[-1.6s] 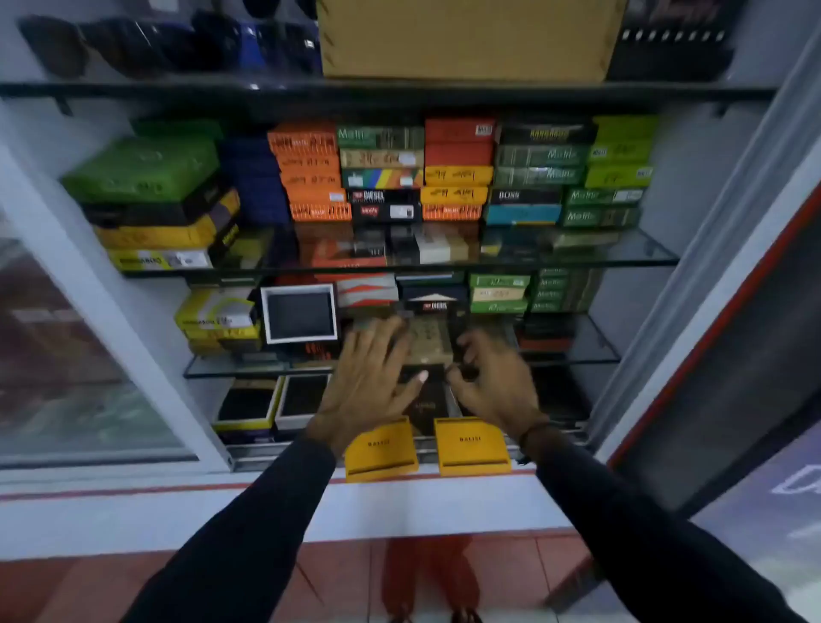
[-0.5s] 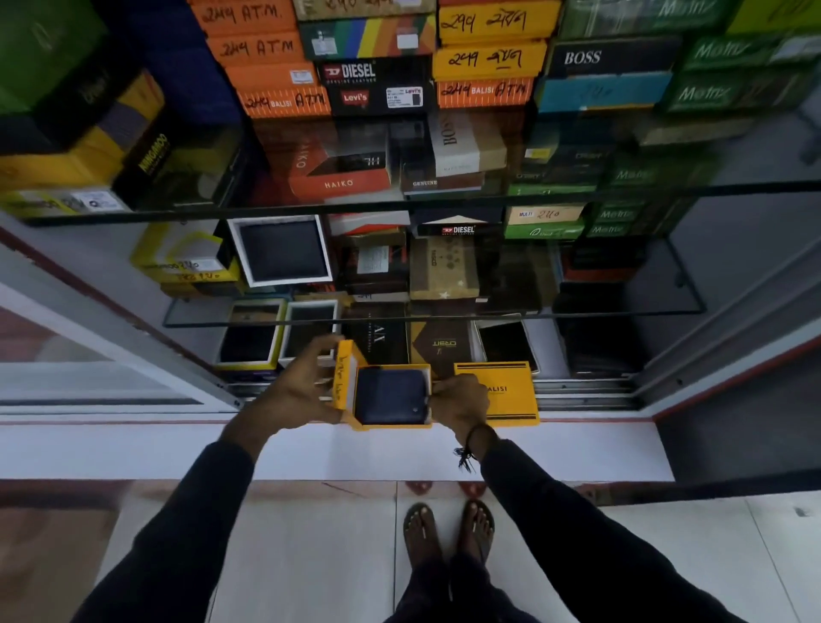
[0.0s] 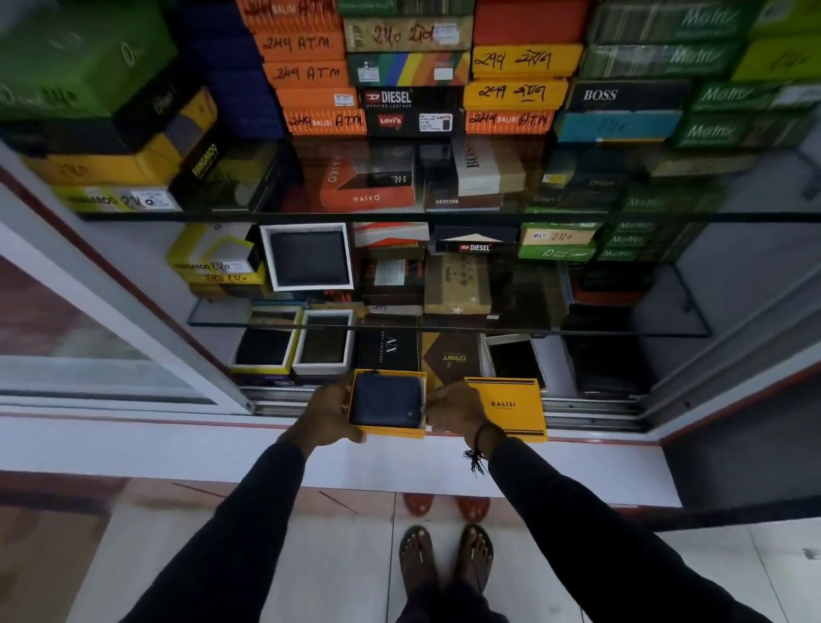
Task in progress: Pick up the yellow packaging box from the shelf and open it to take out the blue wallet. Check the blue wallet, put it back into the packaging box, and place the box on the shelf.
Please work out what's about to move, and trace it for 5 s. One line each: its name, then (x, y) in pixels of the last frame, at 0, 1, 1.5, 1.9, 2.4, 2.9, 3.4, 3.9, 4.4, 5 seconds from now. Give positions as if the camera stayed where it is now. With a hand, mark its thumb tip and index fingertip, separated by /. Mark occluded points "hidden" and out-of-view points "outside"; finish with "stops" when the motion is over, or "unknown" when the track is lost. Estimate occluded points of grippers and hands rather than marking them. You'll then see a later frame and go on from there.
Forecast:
yellow wallet box: (387, 403) (420, 436) (420, 436) (420, 436) (420, 436) (420, 436) (420, 436) (420, 436) (412, 424) (406, 417)
blue wallet: (387, 399) (413, 389) (424, 394) (416, 391) (410, 393) (428, 390) (447, 401) (429, 400) (412, 411) (407, 412)
left hand: (364, 447)/(365, 387) (393, 427)/(389, 377) (391, 406)/(410, 399) (382, 402)/(388, 399) (390, 416)/(397, 408) (406, 425)/(418, 406) (416, 433)/(416, 381) (397, 427)/(404, 405) (379, 397)/(380, 423) (381, 405)/(377, 421)
right hand: (425, 409)/(429, 410) (434, 378)/(436, 372) (433, 396)/(420, 386) (467, 377)/(466, 370) (405, 410)/(399, 416) (459, 363)/(448, 363) (451, 379)/(439, 385) (461, 412)/(451, 389) (434, 405)/(435, 400) (425, 410)/(436, 395)

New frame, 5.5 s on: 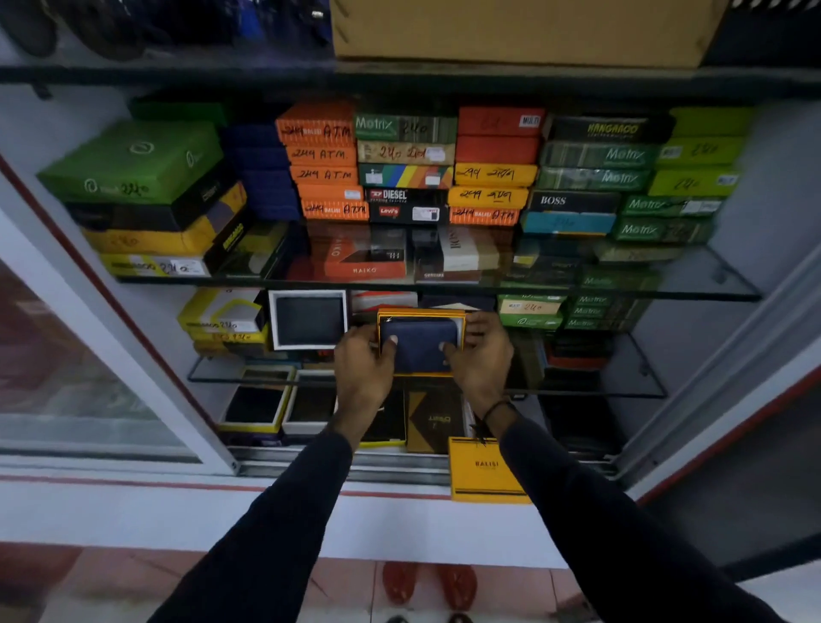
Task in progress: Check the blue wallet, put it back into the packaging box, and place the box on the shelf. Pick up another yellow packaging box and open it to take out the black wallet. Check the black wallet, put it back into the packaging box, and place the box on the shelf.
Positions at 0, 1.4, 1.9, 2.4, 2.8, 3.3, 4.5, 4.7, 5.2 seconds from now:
yellow wallet box: (421, 342) (425, 323) stops
blue wallet: (419, 346) (425, 323) stops
yellow wallet box: (488, 469) (497, 461) (489, 468) (443, 463) (442, 460) (452, 473) stops
black wallet: hidden hidden (477, 472) (434, 464) (433, 465) (442, 443) (423, 432) (426, 429) (436, 429)
left hand: (392, 335)/(384, 336) (513, 513)/(512, 431) (436, 492)/(439, 414) (420, 506)/(420, 445) (417, 498)/(422, 451) (425, 472)/(421, 428) (385, 444)/(399, 437) (412, 453)/(414, 439) (414, 461)/(413, 438)
right hand: (441, 345)/(467, 325) (530, 468)/(526, 467) (508, 478)/(508, 474) (464, 472)/(469, 467) (440, 458)/(454, 456) (467, 433)/(465, 433) (470, 427)/(474, 425) (448, 433)/(458, 435) (457, 432)/(467, 432)

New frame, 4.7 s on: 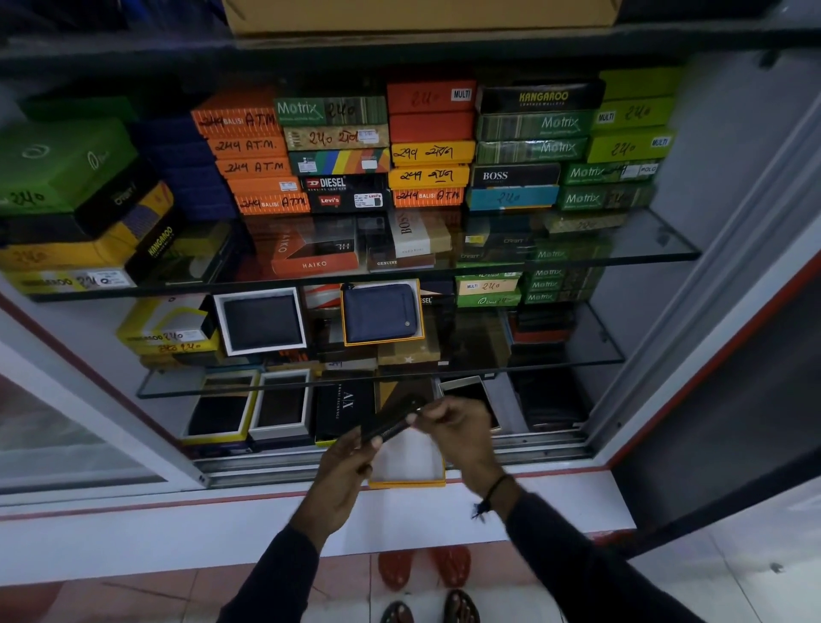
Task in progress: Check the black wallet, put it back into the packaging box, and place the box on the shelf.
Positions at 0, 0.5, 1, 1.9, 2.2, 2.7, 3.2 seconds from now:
yellow wallet box: (407, 460) (407, 460) (407, 460) (407, 460) (408, 455) (440, 437) (494, 293)
black wallet: (393, 419) (403, 418) (434, 421) (414, 440) (410, 456) (438, 427) (486, 300)
left hand: (380, 445)/(383, 431) (383, 452)/(381, 430) (420, 459)/(426, 423) (394, 442)/(392, 427) (385, 460)/(381, 453) (422, 444)/(403, 406) (458, 310)/(446, 289)
right hand: (414, 421)/(423, 422) (423, 419)/(432, 418) (433, 418)/(422, 419) (449, 435)/(443, 428) (433, 459)/(442, 443) (462, 433)/(481, 418) (507, 309)/(525, 295)

